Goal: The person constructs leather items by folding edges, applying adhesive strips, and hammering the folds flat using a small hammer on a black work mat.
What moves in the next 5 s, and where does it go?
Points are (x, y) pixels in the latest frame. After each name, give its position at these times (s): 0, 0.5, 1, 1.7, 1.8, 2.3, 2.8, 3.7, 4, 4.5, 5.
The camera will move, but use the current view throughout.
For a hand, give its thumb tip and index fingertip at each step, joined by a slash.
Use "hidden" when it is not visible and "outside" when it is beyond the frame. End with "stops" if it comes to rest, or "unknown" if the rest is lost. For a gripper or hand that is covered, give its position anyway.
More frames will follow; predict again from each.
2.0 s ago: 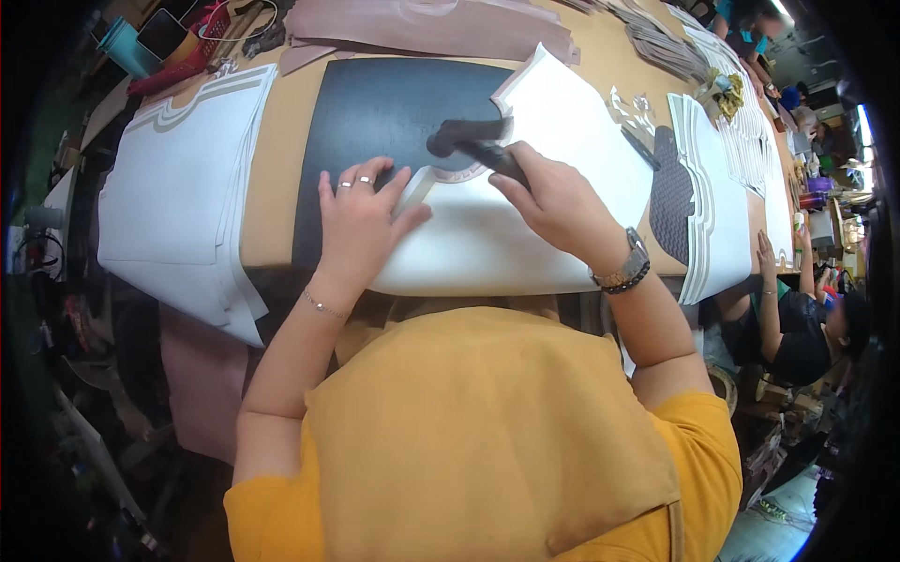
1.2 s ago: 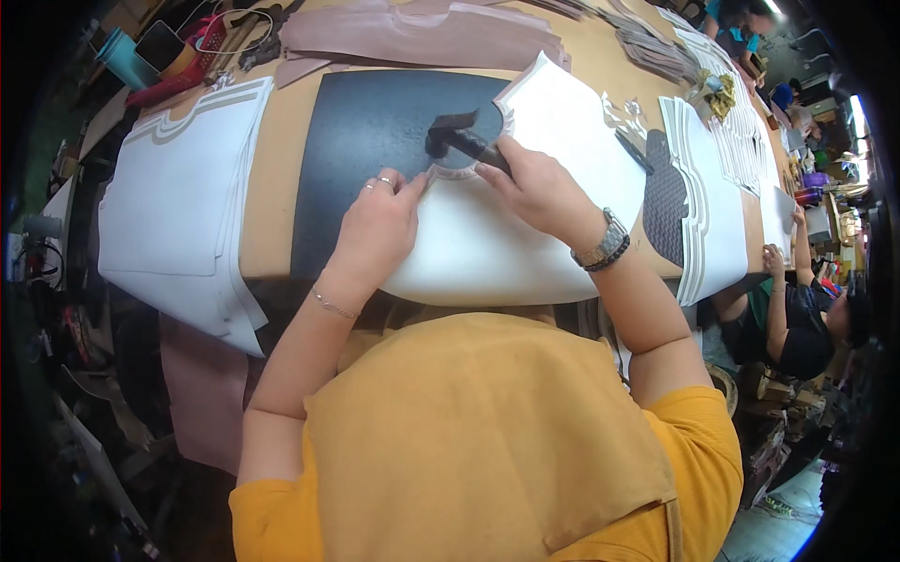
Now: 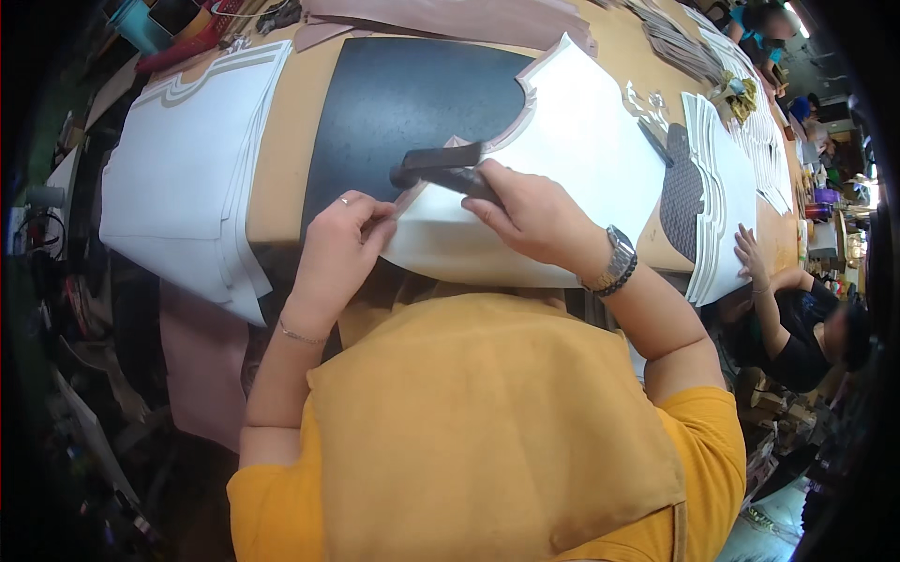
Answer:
small dark hammer: (461, 180) (499, 122) (554, 99) (658, 142) (678, 178) (684, 212) stops
white-backed pink leather panel with a curved notch: (527, 176) (516, 210) (532, 195) (553, 175) (553, 179) (127, 320) (78, 380) (184, 354) stops
white-backed pink leather panel with a curved notch: (190, 155) (190, 155) (190, 155) (190, 155) (190, 155) (190, 155) (190, 155) (190, 155) (190, 155) (169, 162) (201, 45)
left hand: (391, 225)/(392, 207) (387, 225)/(386, 214) (398, 295)/(392, 287) (435, 278)/(434, 264) (418, 279)/(421, 258) (77, 375)/(71, 346) (67, 351)/(75, 333) (224, 327)/(211, 345) (154, 280)/(143, 293) (235, 114)/(215, 105) (228, 60)/(243, 55)
right hand: (471, 203)/(489, 185) (497, 157)/(516, 151) (545, 128)/(560, 130) (639, 157)/(651, 154) (665, 193)/(679, 188) (560, 158)/(572, 137) (561, 152)/(566, 129) (564, 158)/(570, 135) (554, 164)/(564, 139) (537, 163)/(552, 139) (547, 165)/(561, 141)

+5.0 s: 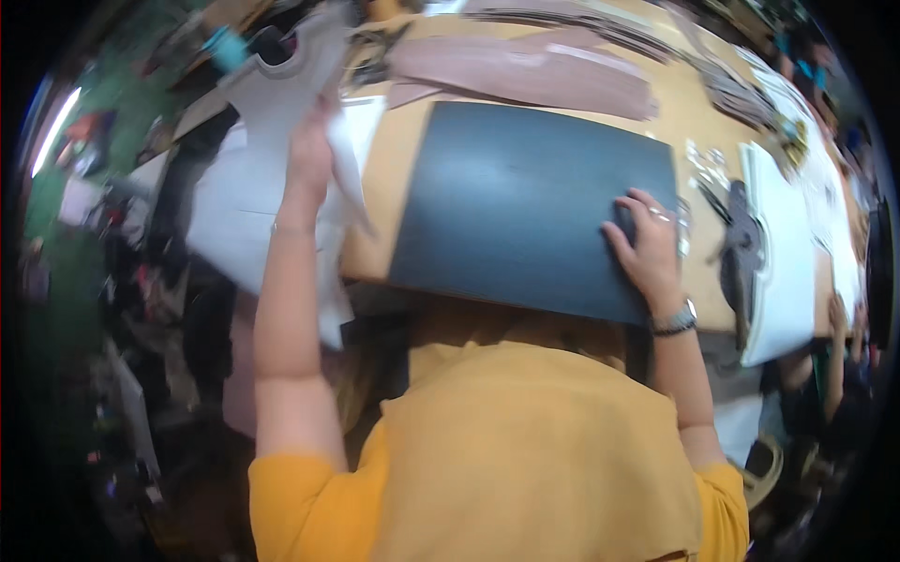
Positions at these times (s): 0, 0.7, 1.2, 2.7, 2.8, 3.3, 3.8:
white-backed pink leather panel with a curved notch: (295, 112) (479, 187) (501, 190) (529, 194) (535, 208) (540, 262) (534, 260)
black thread snips: (713, 204) (711, 182) (638, 212) (677, 202) (638, 197) (623, 227) (581, 171)
left hand: (316, 119)/(329, 114) (528, 314)/(571, 274) (588, 305)/(617, 259) (533, 263)/(513, 188) (563, 288)/(533, 219) (556, 178)/(553, 143) (558, 160)/(554, 159)
right hand: (607, 226)/(619, 201) (711, 189)/(707, 177) (630, 200)/(624, 224) (663, 196)/(654, 202) (626, 204)/(631, 197) (608, 233)/(619, 218) (588, 178)/(589, 190)

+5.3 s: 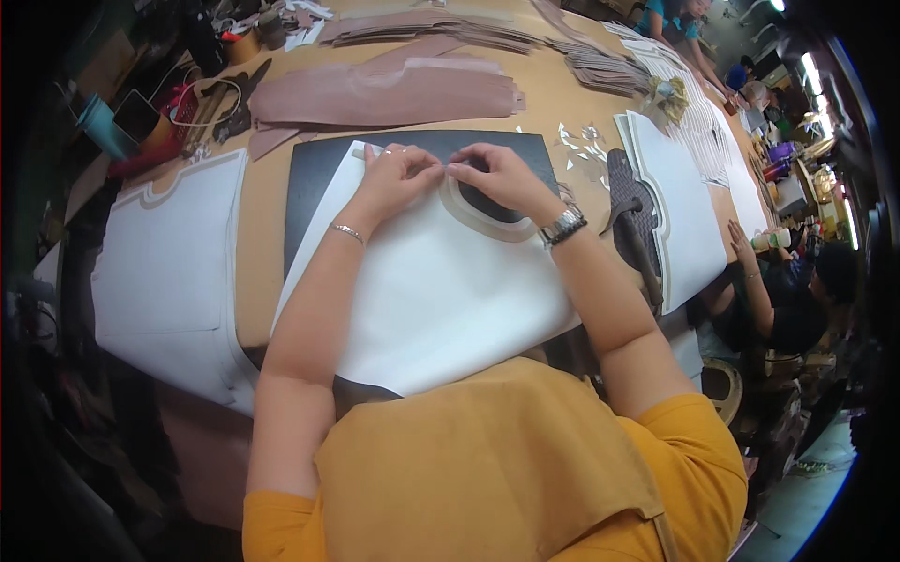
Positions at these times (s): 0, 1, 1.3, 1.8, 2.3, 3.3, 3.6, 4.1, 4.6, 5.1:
white-backed pink leather panel with a curved notch: (429, 281) (440, 225) (407, 203) (400, 210) stops
black thread snips: (468, 163) (563, 259) (526, 279) (528, 235) (501, 230) (499, 221) (520, 192) (509, 167) (514, 169) (510, 175)
left hand: (442, 175)/(436, 173) (363, 98)/(356, 69) (455, 275)/(476, 213) (456, 345)/(478, 297) (469, 349)/(484, 302) (467, 348)/(483, 302) (461, 342)/(480, 297) (455, 343)/(476, 293) stops
right hand: (456, 163)/(461, 162) (550, 269)/(560, 252) (516, 277)/(507, 278) (512, 225)/(519, 251) (497, 225)/(512, 251) (493, 214)/(508, 241) (508, 194)/(517, 200) (507, 175)/(518, 170) (511, 176)/(523, 176) (510, 183)/(523, 179)

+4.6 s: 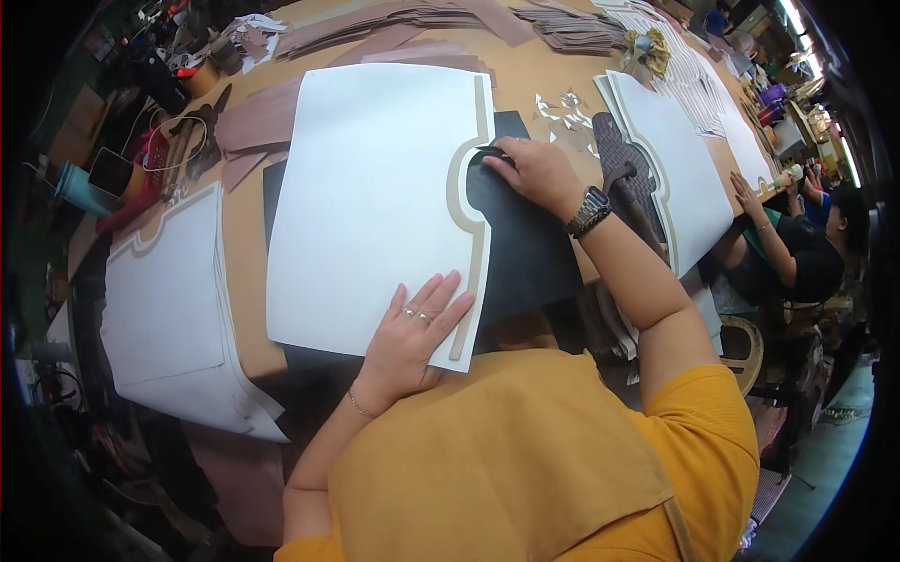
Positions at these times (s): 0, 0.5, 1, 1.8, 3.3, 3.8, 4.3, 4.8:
small dark hammer: (636, 202) (636, 202) (636, 202) (636, 202) (636, 202) (636, 202) (600, 163) (485, 163)
white-backed pink leather panel with a curved notch: (373, 215) (373, 218) (372, 218) (382, 221) (433, 262) (445, 263) (432, 267) (425, 275)
black thread snips: (492, 152) (489, 160) (491, 161) (580, 134) (584, 139) stops
left hand: (459, 349)/(469, 293) (458, 350)/(469, 293) (456, 346)/(469, 292) (377, 276)/(325, 239) (447, 188)/(447, 175) (438, 188)/(446, 178) (428, 192)/(438, 182) (417, 195)/(425, 187)
right hand: (491, 160)/(504, 157) (490, 167)/(504, 161) (491, 169)/(502, 161) (560, 164)/(572, 138) (488, 172)/(478, 164) (542, 172)/(536, 152) (597, 182)/(598, 171) (497, 174)/(511, 170)

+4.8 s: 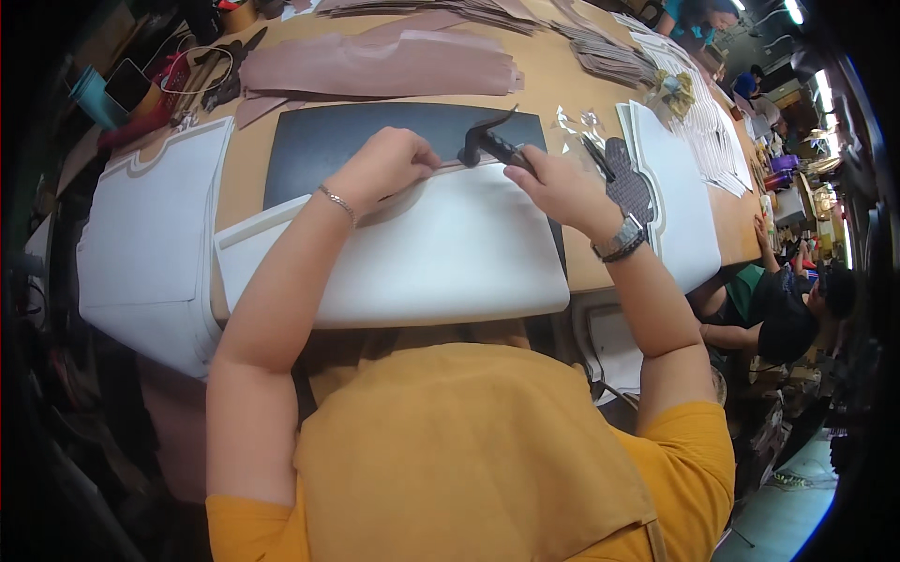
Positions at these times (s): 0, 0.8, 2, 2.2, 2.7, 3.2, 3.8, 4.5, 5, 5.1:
small dark hammer: (503, 150) (464, 144) (465, 165) (461, 160) (459, 181) (462, 182) (450, 186) (500, 160) (501, 175) (502, 168)
white-backed pink leather panel with a curved notch: (415, 253) (403, 262) (416, 264) (417, 267) (412, 267) (413, 265) (409, 271) (465, 244) stops
left hand: (424, 172)/(433, 166) (408, 212)/(390, 191) (420, 188)/(414, 190) (419, 191)/(414, 191) (413, 203)/(405, 191) (407, 206)/(401, 199) (396, 213)/(395, 206) (428, 210)/(425, 196) (429, 210)/(425, 201) (440, 199)/(433, 191)
right hand: (508, 167)/(521, 168) (468, 168)/(484, 161) (468, 187)/(487, 179) (463, 177)/(484, 168) (467, 194)/(484, 183) (469, 195)/(485, 182) (462, 196)/(476, 182) (496, 178)/(511, 173) (494, 192)/(511, 183) (498, 188)/(517, 178)

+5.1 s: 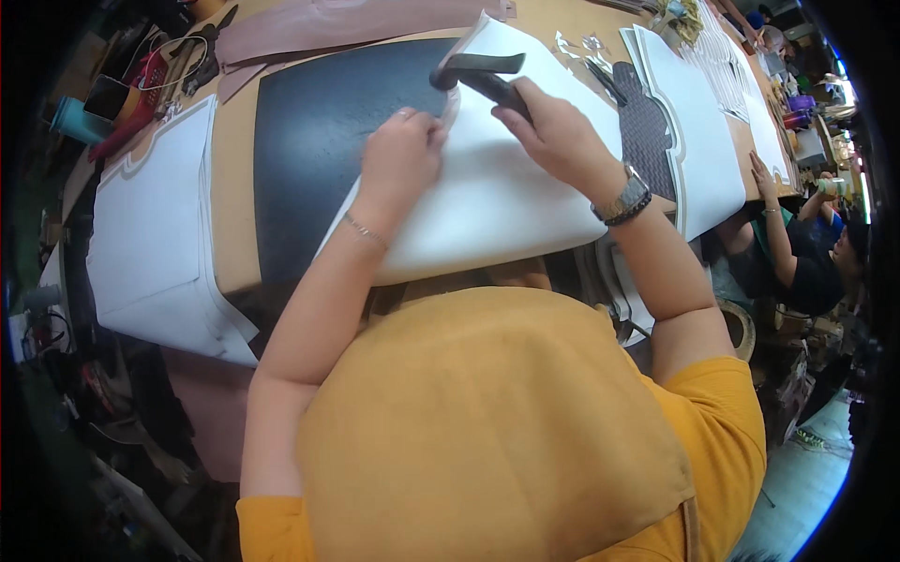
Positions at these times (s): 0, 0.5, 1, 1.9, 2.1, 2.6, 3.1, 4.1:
small dark hammer: (495, 89) (499, 110) (483, 130) (480, 134) (473, 146) (476, 155) (465, 152) (462, 137)
white-backed pink leather panel with a curved notch: (474, 178) (482, 182) (470, 189) (468, 194) (465, 195) (464, 198) (461, 197) (469, 191)
left hand: (439, 136)/(432, 129) (439, 151)/(430, 144) (422, 163)/(419, 152) (403, 166)/(403, 161) (400, 166)/(402, 157) (392, 166)/(396, 158) (386, 173)/(391, 164) (387, 162)/(378, 144)
right hand: (501, 117)/(520, 107) (503, 135)/(522, 125) (492, 150)/(509, 139) (483, 165)/(504, 155) (479, 172)/(504, 161) (485, 179)/(506, 171) (472, 177)/(496, 167) (470, 162)/(490, 156)

